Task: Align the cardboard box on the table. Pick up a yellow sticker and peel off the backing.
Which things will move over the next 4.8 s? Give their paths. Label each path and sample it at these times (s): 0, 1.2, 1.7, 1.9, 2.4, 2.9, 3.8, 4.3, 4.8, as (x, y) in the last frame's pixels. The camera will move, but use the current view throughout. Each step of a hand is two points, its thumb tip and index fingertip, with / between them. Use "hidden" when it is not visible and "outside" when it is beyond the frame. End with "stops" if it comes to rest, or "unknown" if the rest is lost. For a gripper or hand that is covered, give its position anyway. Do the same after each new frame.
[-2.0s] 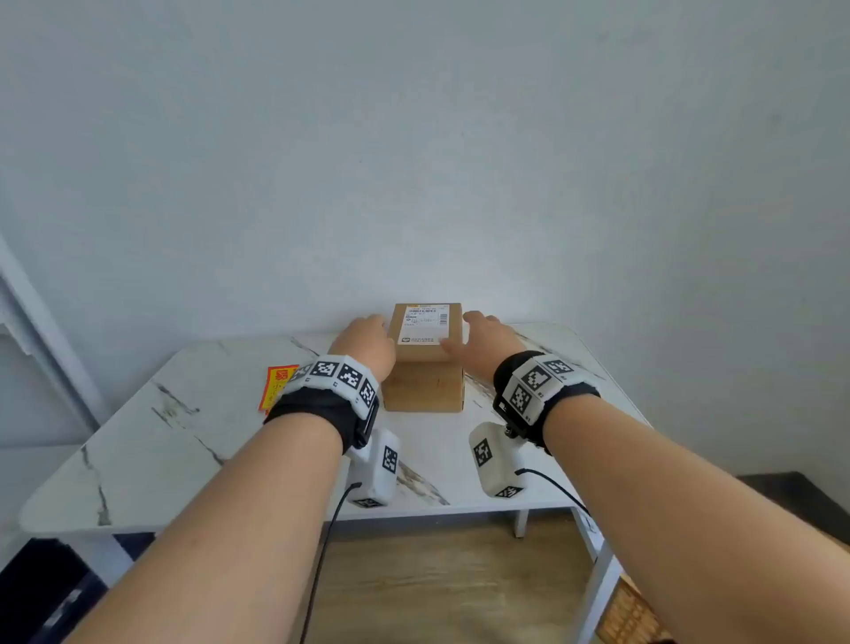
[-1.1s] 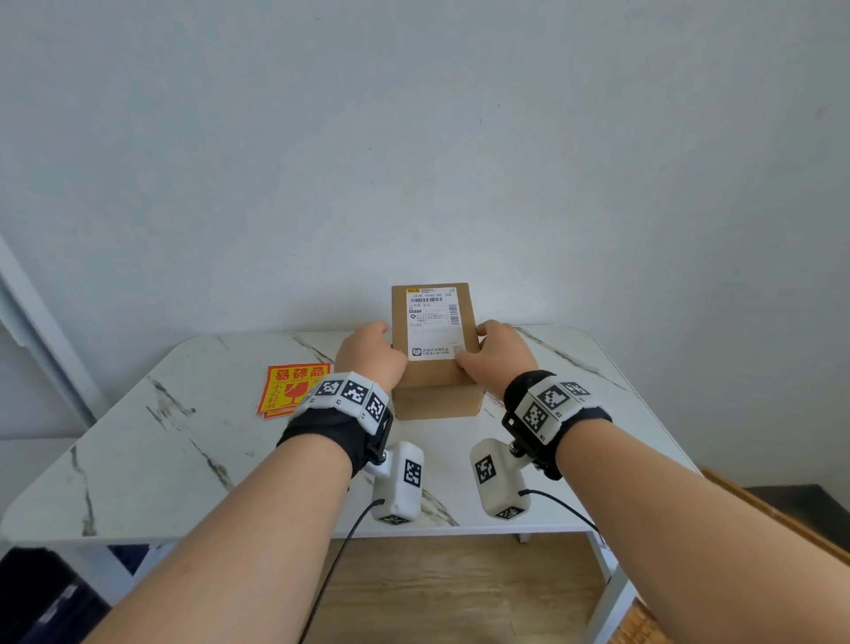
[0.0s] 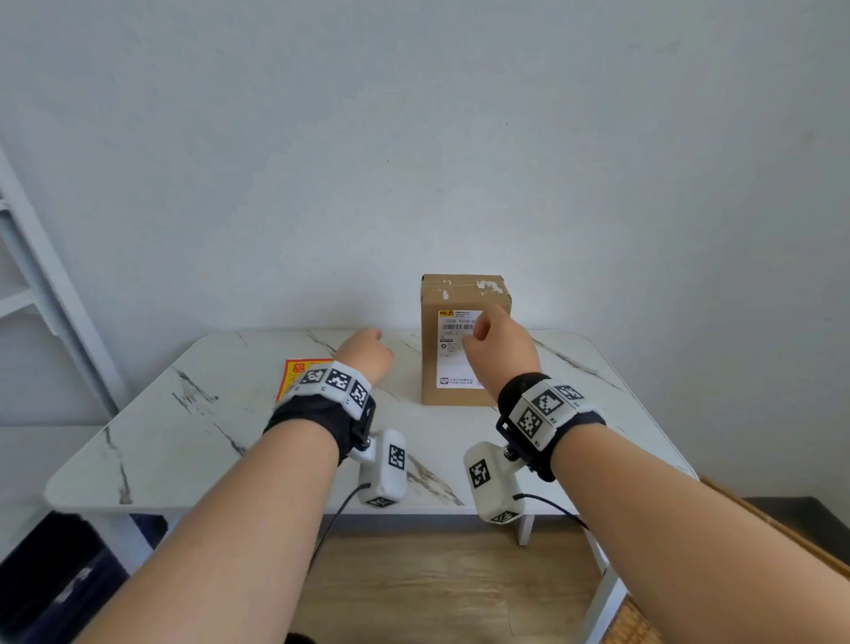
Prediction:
yellow and red fragile sticker: (300, 376) (310, 379) (314, 381) (324, 372) (375, 397) (447, 437) (454, 426) (461, 425) (458, 412)
white sticker backing paper: hidden hidden hidden hidden hidden hidden hidden (430, 425) (385, 420)
left hand: (379, 351)/(373, 331) (280, 405)/(287, 398) (299, 388)/(268, 367) (295, 380)/(299, 370) (328, 401)/(328, 400) (399, 449)/(407, 456) (440, 444)/(432, 440) (408, 439)/(407, 440) (340, 425)/(330, 424)
right hand: (479, 337)/(478, 339) (339, 384)/(335, 392) (353, 371)/(334, 365) (357, 373)/(362, 345) (428, 393)/(420, 400) (488, 428)/(478, 403) (440, 460)/(444, 451) (475, 434)/(468, 435) (505, 416)/(493, 410)

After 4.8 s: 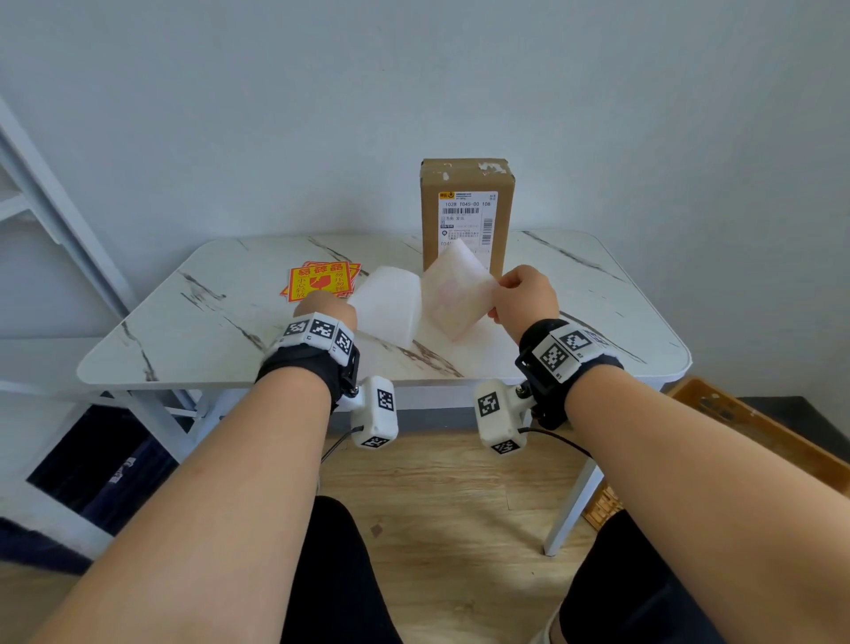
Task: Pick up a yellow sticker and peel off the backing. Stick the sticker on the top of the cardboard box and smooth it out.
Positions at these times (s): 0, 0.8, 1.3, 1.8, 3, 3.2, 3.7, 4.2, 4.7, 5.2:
yellow and red fragile sticker: (457, 288) (448, 261) (462, 240) (451, 211) (467, 153) (465, 153) (466, 154) (471, 159) (467, 169) (466, 173)
left hand: (344, 311)/(335, 313) (336, 293)/(340, 280) (454, 265)/(437, 254) (409, 216)/(419, 230) (436, 158)/(410, 144) (436, 159)/(411, 145) (439, 161)/(415, 141) (439, 164)/(463, 159) (441, 168)/(456, 162) (447, 164)/(453, 161)
right hand: (504, 295)/(492, 290) (489, 277)/(478, 274) (473, 254)/(468, 259) (484, 201)/(483, 221) (505, 166)/(487, 160) (502, 167)/(487, 159) (501, 170)/(492, 158) (497, 169)/(485, 170) (495, 168)/(469, 162) (491, 161)/(471, 152)

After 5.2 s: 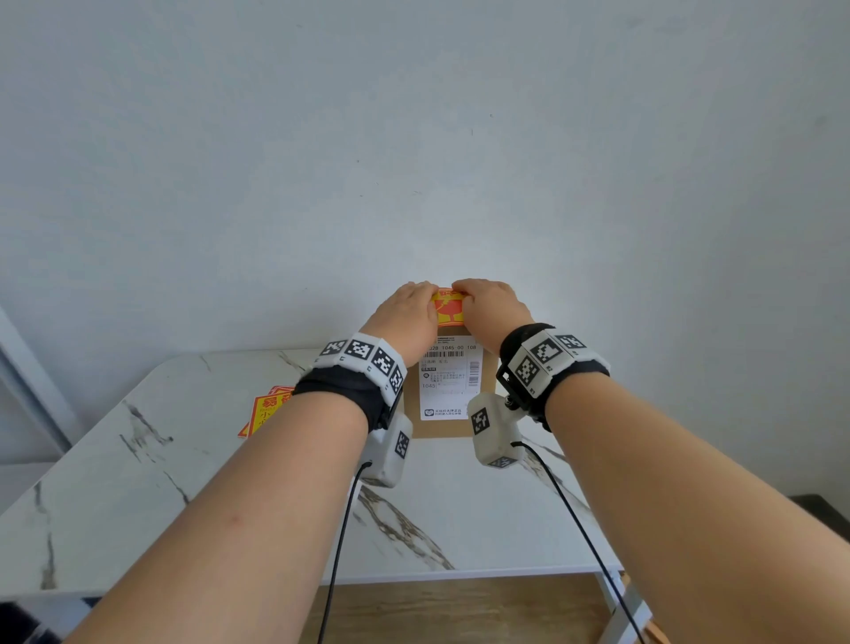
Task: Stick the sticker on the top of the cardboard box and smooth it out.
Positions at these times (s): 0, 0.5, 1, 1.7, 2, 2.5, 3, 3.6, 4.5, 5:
cardboard box with shipping label: (449, 365) (449, 365) (449, 365) (456, 372) (454, 371) (456, 375) (459, 388) (462, 384) (455, 370) (456, 367)
yellow and red fragile sticker: (449, 307) (454, 306) (456, 311) (454, 330) (453, 326) (456, 340) (461, 367) (462, 361) (456, 325) (458, 309)
left hand: (428, 301)/(434, 292) (441, 302)/(433, 283) (452, 314)/(434, 284) (448, 315)/(451, 295) (449, 309)/(420, 292) (410, 300)/(412, 300) (449, 337)/(433, 336) (410, 314)/(414, 332) (463, 342)/(436, 323) (434, 302)/(434, 329)
right hand: (475, 297)/(453, 282) (481, 298)/(475, 292) (479, 301)/(480, 282) (484, 307)/(456, 303) (490, 308)/(478, 303) (498, 304)/(479, 311) (464, 359)/(480, 326) (510, 310)/(491, 317) (490, 310)/(469, 326) (454, 363)/(483, 345)

